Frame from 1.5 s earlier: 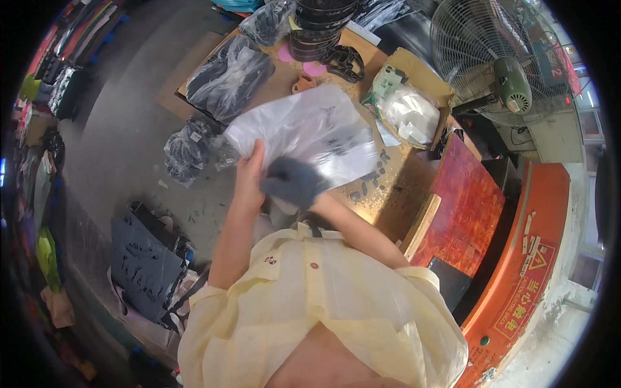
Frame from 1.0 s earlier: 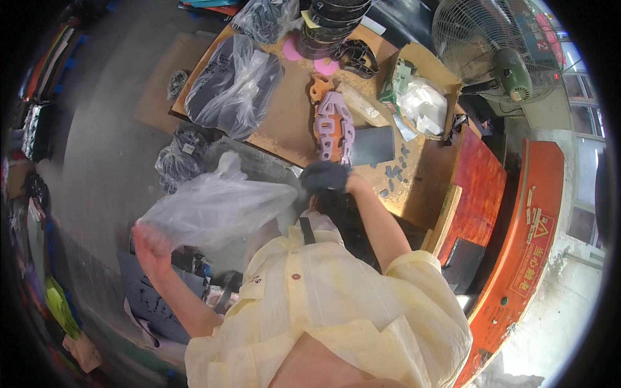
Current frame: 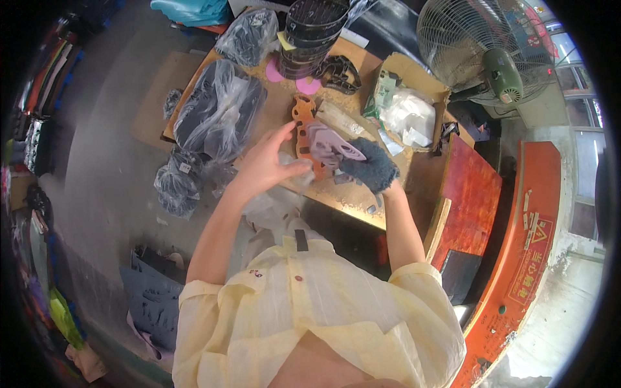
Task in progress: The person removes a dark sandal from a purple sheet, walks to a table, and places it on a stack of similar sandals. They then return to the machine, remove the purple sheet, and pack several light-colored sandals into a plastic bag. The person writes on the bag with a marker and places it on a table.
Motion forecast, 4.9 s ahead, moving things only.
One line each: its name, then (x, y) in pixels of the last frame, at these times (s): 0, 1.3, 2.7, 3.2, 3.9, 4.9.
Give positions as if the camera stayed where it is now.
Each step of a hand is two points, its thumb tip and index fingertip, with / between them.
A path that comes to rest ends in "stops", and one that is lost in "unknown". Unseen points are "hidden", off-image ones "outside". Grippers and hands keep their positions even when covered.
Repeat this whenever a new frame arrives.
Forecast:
clear plastic bag: (272, 199) (279, 131) (317, 109) (341, 119) (345, 127) (307, 138)
bunch of lilac sandal cutouts: (332, 145) (454, 149) (311, 134) (323, 159) (321, 153) (329, 120)
left hand: (303, 165)/(293, 127) (205, 83)/(210, 95) (274, 136)/(230, 101) (305, 131)/(295, 113) (298, 150)/(303, 154) (271, 165)/(271, 155)
right hand: (344, 166)/(343, 152) (499, 185)/(493, 170) (309, 133)/(298, 131) (332, 141)/(322, 140) (360, 133)/(350, 123) (318, 155)/(322, 148)

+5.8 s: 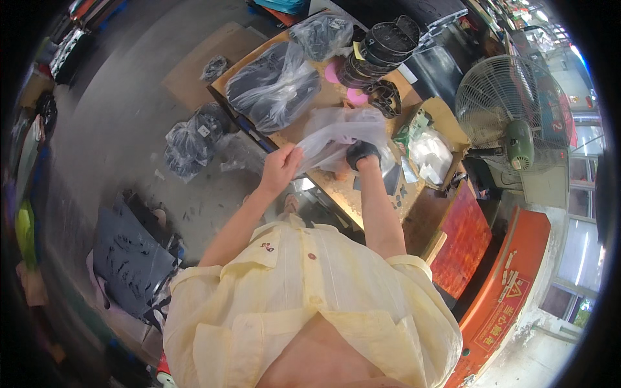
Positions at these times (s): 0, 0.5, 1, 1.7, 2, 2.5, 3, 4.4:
clear plastic bag: (342, 138) (337, 133) (350, 148) (344, 148) (342, 145) (338, 153) (341, 158) (338, 158)
bunch of lilac sandal cutouts: (349, 129) (344, 130) (352, 151) (344, 148) (337, 146) (335, 152) (340, 161) (338, 160)
left hand: (300, 154)/(300, 161) (288, 148)/(292, 133) (357, 155)/(363, 158) (359, 167)/(359, 169) (356, 151)/(356, 141) (352, 161)/(339, 172) (351, 155)/(350, 164) (344, 166)/(350, 158)
right hand: (343, 139)/(351, 132) (362, 180)/(365, 161) (407, 149)/(405, 152) (382, 157)/(384, 156) (363, 156)/(365, 148) (367, 165)/(372, 154) (360, 178)/(361, 174) (353, 173)/(355, 168)

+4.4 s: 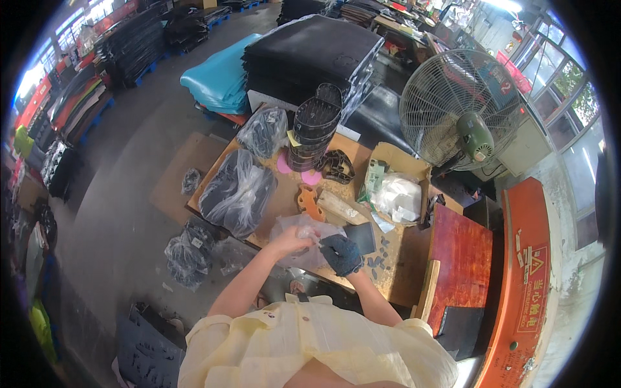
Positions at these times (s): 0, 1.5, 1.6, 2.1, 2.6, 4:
left hand: (314, 245)/(318, 236) (293, 250)/(289, 251) (281, 258)/(276, 258) (325, 247)/(323, 245) (314, 256)/(317, 243) (311, 254)/(312, 249)
right hand: (322, 249)/(322, 243) (321, 240)/(325, 239) (324, 245)/(329, 246) (326, 245)/(330, 245) (318, 249)/(317, 244) (321, 261)/(323, 258)

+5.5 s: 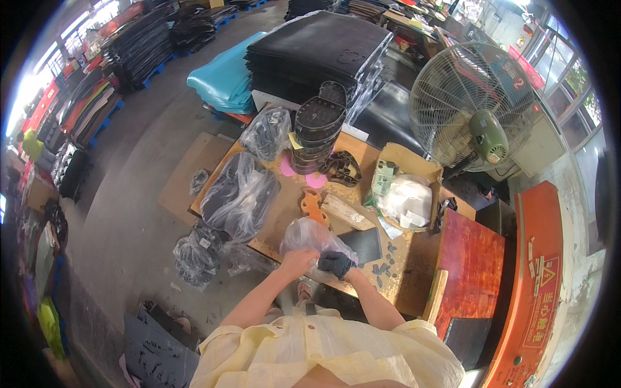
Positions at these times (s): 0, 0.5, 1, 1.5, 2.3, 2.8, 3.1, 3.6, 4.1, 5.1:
clear plastic bag: (314, 244) (313, 242) (314, 244) (314, 244) (319, 248) (311, 237) (263, 254) (185, 264) stops
bunch of lilac sandal cutouts: (314, 242) (313, 240) (315, 242) (315, 242) (319, 246) (306, 237) (259, 257) (184, 265) stops
left hand: (314, 263)/(316, 257) (311, 259)/(312, 256) (316, 259)/(317, 257) (313, 259)/(314, 256) (310, 274)/(309, 273) (256, 265)/(271, 262) (222, 279)/(241, 271) (167, 285)/(172, 285) (193, 380)/(195, 383) (184, 362)/(187, 362)
right hand: (322, 266)/(318, 262) (320, 260)/(317, 255) (320, 263)/(318, 257) (318, 265)/(316, 260) (323, 262)/(323, 262) (304, 251)/(299, 241) (237, 258)/(230, 251) (220, 247)/(219, 249) (327, 359)/(330, 359) (333, 357)/(333, 356)

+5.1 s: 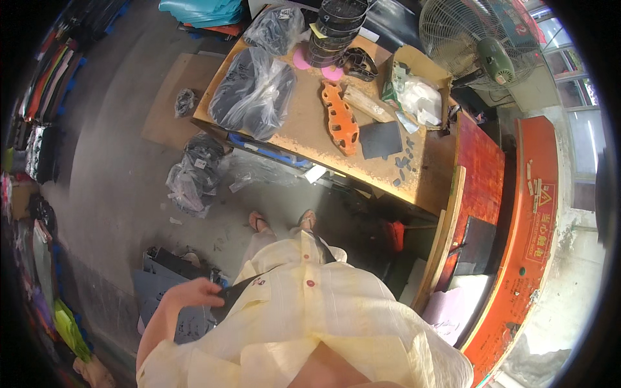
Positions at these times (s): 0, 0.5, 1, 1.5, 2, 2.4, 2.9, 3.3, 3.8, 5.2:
black marker: (456, 250) (456, 250) (456, 250) (456, 250) (456, 250) (456, 250) (456, 250) (456, 250) (450, 242) (433, 229)
left hand: (223, 302)/(223, 300) (260, 268)/(262, 266) (256, 271)/(255, 266) (261, 243)/(261, 241) (458, 326)/(463, 322) (469, 251)/(466, 243) (402, 244)/(403, 240) (426, 266)/(427, 264) (446, 248)/(451, 238) (380, 216)/(381, 217)
right hand: (356, 261)/(356, 260) (358, 258)/(358, 256) (359, 254)/(358, 251) (355, 251)/(353, 249) (362, 258)/(363, 252) (376, 268)/(377, 264) (386, 277)/(383, 274) (412, 342)/(410, 337) (429, 343)/(427, 341) (446, 210)/(441, 209)

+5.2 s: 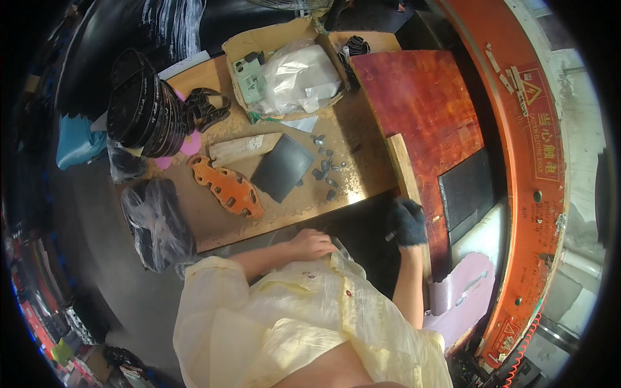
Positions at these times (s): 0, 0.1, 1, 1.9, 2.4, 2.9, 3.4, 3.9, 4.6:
black marker: (391, 236) (377, 217) (366, 225) (384, 195) (398, 172) (472, 309) (461, 333) (455, 345) (452, 329)
clear plastic bag: (299, 78) (299, 78) (305, 80) (233, 87) (322, 60) (500, 270) (496, 311) (468, 308) (470, 302)
left hand: (330, 248)/(332, 246) (321, 245)/(324, 243) (311, 82)/(305, 79) (176, 88)/(178, 95) (361, 135)/(363, 140) (493, 295)/(499, 286) (513, 309)/(515, 302) (464, 307)/(463, 311) (451, 310)/(469, 301)
right hand: (398, 205)/(393, 204) (379, 185)/(375, 186) (364, 196)/(363, 197) (295, 95)/(293, 83) (404, 124)/(396, 114) (493, 288)/(492, 285) (495, 325)/(497, 323) (452, 335)/(456, 331) (472, 314)/(469, 311)

